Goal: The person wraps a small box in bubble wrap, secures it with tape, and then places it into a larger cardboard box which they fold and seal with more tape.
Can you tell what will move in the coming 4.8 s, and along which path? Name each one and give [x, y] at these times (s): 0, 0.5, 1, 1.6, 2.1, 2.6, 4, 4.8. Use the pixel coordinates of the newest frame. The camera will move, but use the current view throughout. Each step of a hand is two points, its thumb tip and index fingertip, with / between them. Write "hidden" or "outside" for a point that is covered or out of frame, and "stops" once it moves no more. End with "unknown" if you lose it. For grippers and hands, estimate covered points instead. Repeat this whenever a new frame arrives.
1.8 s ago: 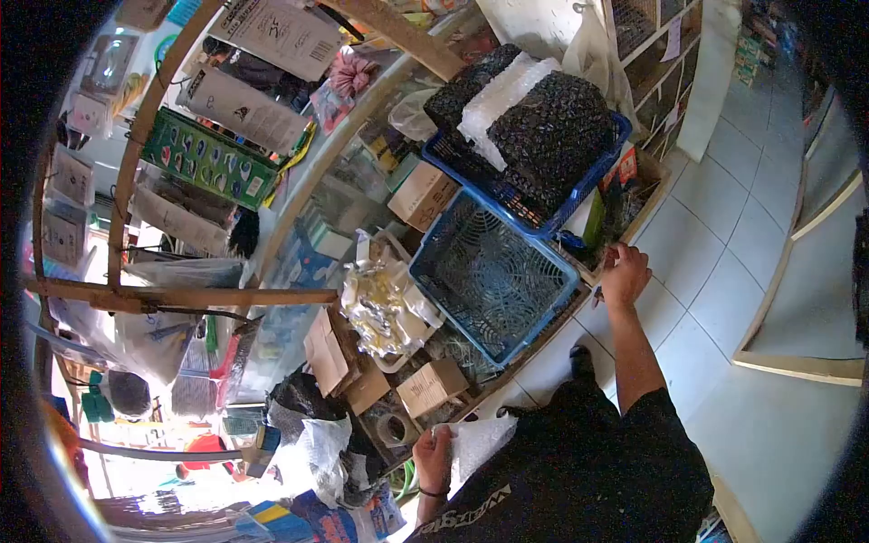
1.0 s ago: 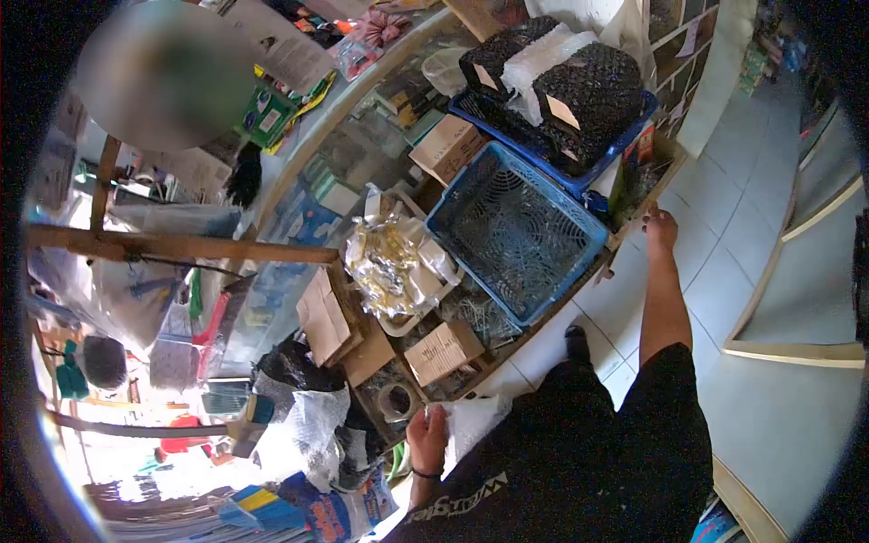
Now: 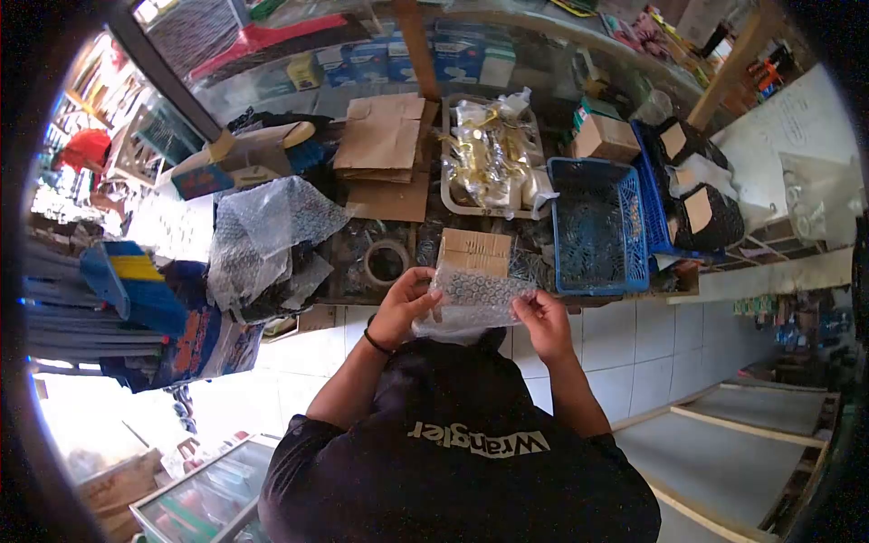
small brown cardboard box: [474, 255] [474, 255] [474, 255] [474, 255] [474, 255] [474, 255] [505, 263] [471, 263]
clear bubble wrap sheet: [475, 299] [462, 295] [476, 309] [430, 347] [462, 311] [483, 310] [450, 268] [439, 233]
left hand: [440, 291]/[438, 277] [426, 300]/[423, 304] [489, 355]/[492, 323] [460, 382]/[447, 377] [450, 331]/[444, 321] [449, 317]/[447, 318] [448, 242]/[458, 250] [449, 268]/[442, 228]
right hand: [516, 303]/[513, 304] [516, 297]/[523, 290] [490, 312]/[478, 312] [481, 351]/[467, 349] [501, 301]/[488, 301] [504, 274]/[506, 227] [529, 301]/[545, 249] [497, 283]/[509, 248]

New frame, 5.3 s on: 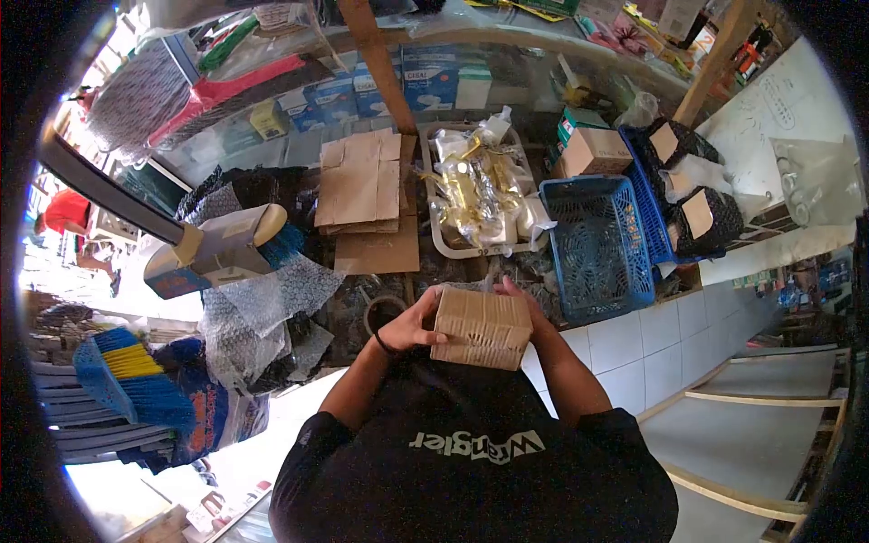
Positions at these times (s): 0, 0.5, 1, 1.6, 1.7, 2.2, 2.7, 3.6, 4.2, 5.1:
small brown cardboard box: [481, 327] [478, 318] [481, 319] [480, 317] [481, 318] [483, 323] [481, 332] [483, 353] [569, 375] [593, 427]
clear bubble wrap sheet: [475, 286] [481, 280] [483, 281] [494, 277] [494, 279] [437, 317] [435, 325] [540, 334] [538, 440] [565, 480]
left hand: [448, 342]/[454, 286] [446, 330]/[448, 280] [446, 334]/[453, 280] [441, 315]/[462, 265] [455, 308]/[471, 263] [473, 333]/[490, 288] [470, 349]/[490, 296] [464, 406]/[503, 328] [557, 429]/[585, 358] [578, 471]/[618, 430]
right hand: [505, 278]/[490, 291] [506, 299]/[496, 296] [524, 294]/[512, 297] [526, 308]/[517, 294] [525, 310]/[518, 294] [521, 312]/[519, 294] [517, 330]/[516, 303] [499, 288]/[453, 314] [571, 387]/[517, 402] [580, 458]/[532, 471]

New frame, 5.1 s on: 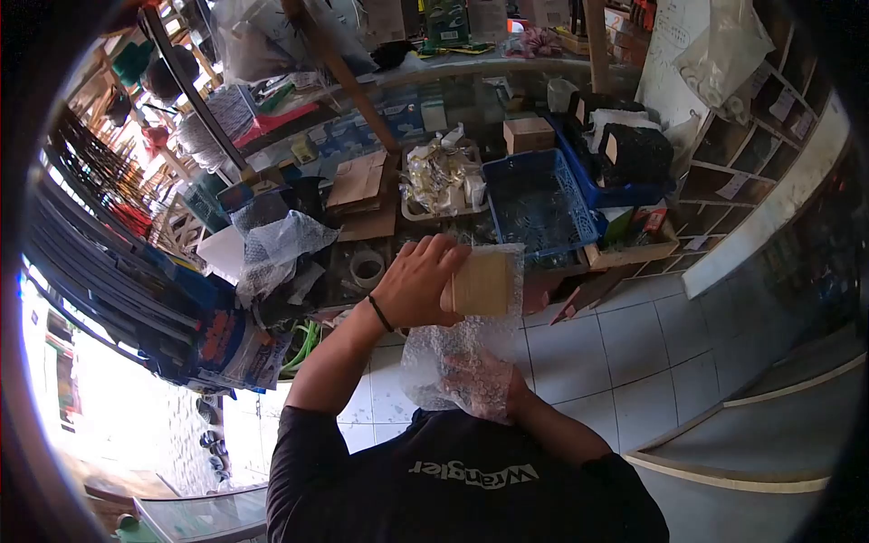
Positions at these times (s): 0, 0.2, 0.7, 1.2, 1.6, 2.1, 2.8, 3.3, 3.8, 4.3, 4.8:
small brown cardboard box: [475, 284] [474, 289] [461, 305] [457, 270] [440, 287] [469, 317] [481, 290] [485, 295] [481, 296] [477, 285] [423, 259]
clear bubble wrap sheet: [462, 350] [462, 350] [458, 356] [461, 303] [473, 245] [516, 233] [476, 337] [478, 332] [482, 312] [482, 306] [432, 272]
left hand: [455, 316]/[466, 250] [458, 317]/[466, 256] [454, 332]/[457, 280] [445, 307]/[436, 251] [412, 317]/[377, 257] [435, 357]/[438, 265] [462, 326]/[479, 266] [469, 330]/[485, 278] [468, 326]/[477, 300] [460, 308]/[478, 258] [417, 288]/[433, 219]
right hand: [492, 346]/[447, 361] [504, 351]/[455, 349] [488, 366]/[459, 349] [500, 392]/[466, 357] [544, 388]/[499, 344] [522, 272]/[490, 264] [537, 316]/[472, 310] [553, 323]/[478, 315] [517, 326]/[479, 316] [501, 314]/[471, 310] [450, 287]/[425, 290]

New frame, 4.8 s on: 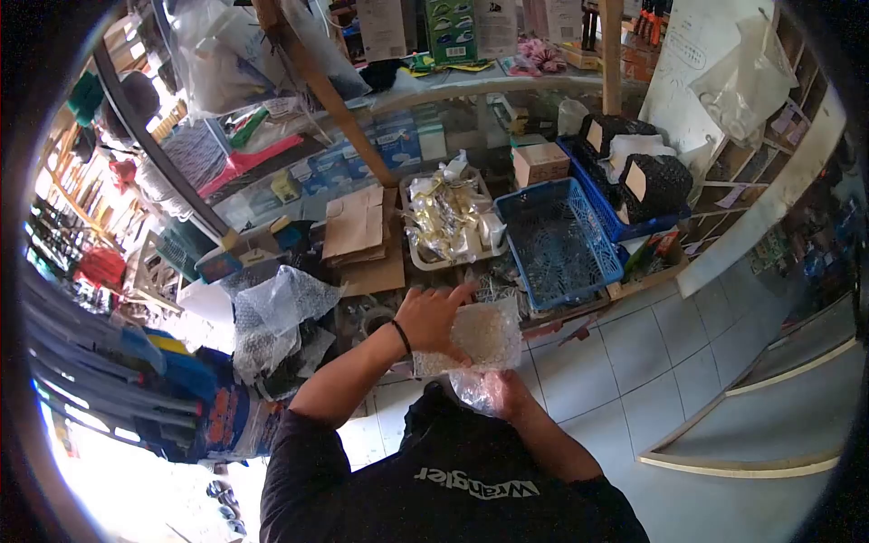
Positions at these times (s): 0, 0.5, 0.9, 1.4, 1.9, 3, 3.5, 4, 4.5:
small brown cardboard box: [468, 337] [432, 306] [420, 302] [419, 299] [435, 270] [443, 252] [442, 281] [448, 296] [445, 299]
clear bubble wrap sheet: [477, 346] [438, 316] [425, 310] [421, 305] [441, 291] [450, 277] [451, 297] [455, 302] [447, 299]
left hand: [467, 370]/[472, 287] [435, 333]/[440, 279] [424, 332]/[426, 284] [416, 318]/[422, 275] [429, 295]/[435, 248] [436, 278]/[454, 236] [434, 306]/[449, 271] [449, 323]/[457, 295] [451, 355]/[446, 311]
right hand: [503, 364]/[462, 358] [463, 347]/[439, 337] [442, 313]/[428, 318] [444, 315]/[429, 313] [484, 337]/[449, 327] [505, 319]/[468, 311] [492, 330]/[467, 328] [490, 319]/[467, 317] [491, 303]/[464, 305]

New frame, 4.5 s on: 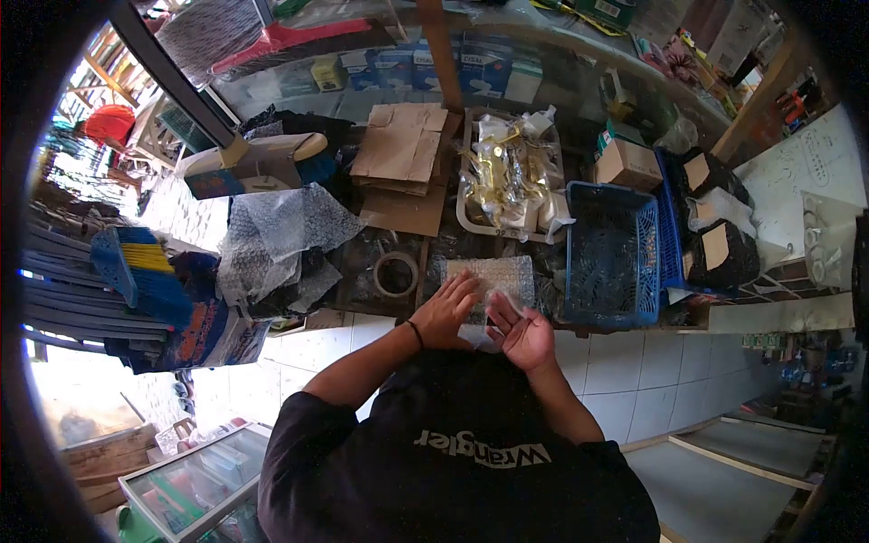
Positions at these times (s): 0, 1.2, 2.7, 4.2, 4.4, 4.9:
roll of clear packing tape: [395, 274] [395, 274] [388, 275] [339, 357] [341, 367] [322, 370]
left hand: [467, 342]/[479, 295] [446, 273]/[441, 275] [349, 303]/[352, 305] [302, 315]/[301, 318] [298, 317]/[299, 321] [272, 325]/[280, 327]
right hand: [530, 305]/[501, 295] [524, 276]/[507, 271] [372, 302]/[380, 285] [330, 390]/[331, 377] [340, 401]/[340, 388] [338, 302]/[349, 302]

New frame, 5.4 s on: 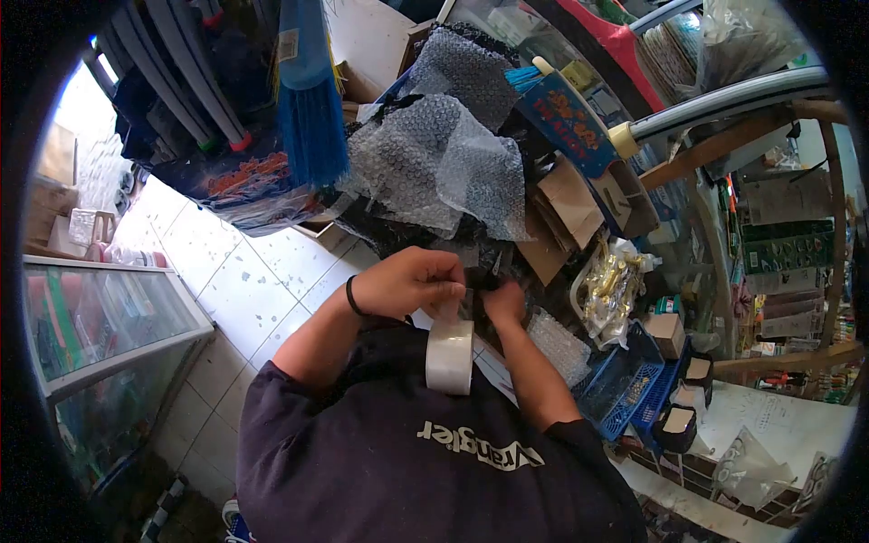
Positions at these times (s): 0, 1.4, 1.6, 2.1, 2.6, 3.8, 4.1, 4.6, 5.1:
roll of clear packing tape: [449, 357] [577, 421] [581, 421] [585, 422] [579, 422] [572, 420] stops
black-handled scissors: [493, 277] [623, 409] [626, 409] [627, 406] [620, 404] [610, 400] [605, 396] stops
left hand: [462, 291]/[456, 294] [617, 380]/[606, 378] [620, 381]/[610, 379] [622, 382]/[616, 379] [615, 380]/[607, 377] [609, 376]/[600, 373] [605, 377]/[597, 375] [604, 373]/[591, 375] [611, 369]/[593, 377]
right hand: [484, 289]/[498, 286] [628, 430]/[612, 397] [629, 429]/[612, 396] [632, 420]/[618, 400] [623, 424]/[609, 392] [614, 418]/[598, 386] [612, 410]/[594, 385] [620, 405]/[600, 388] [613, 412]/[596, 379]

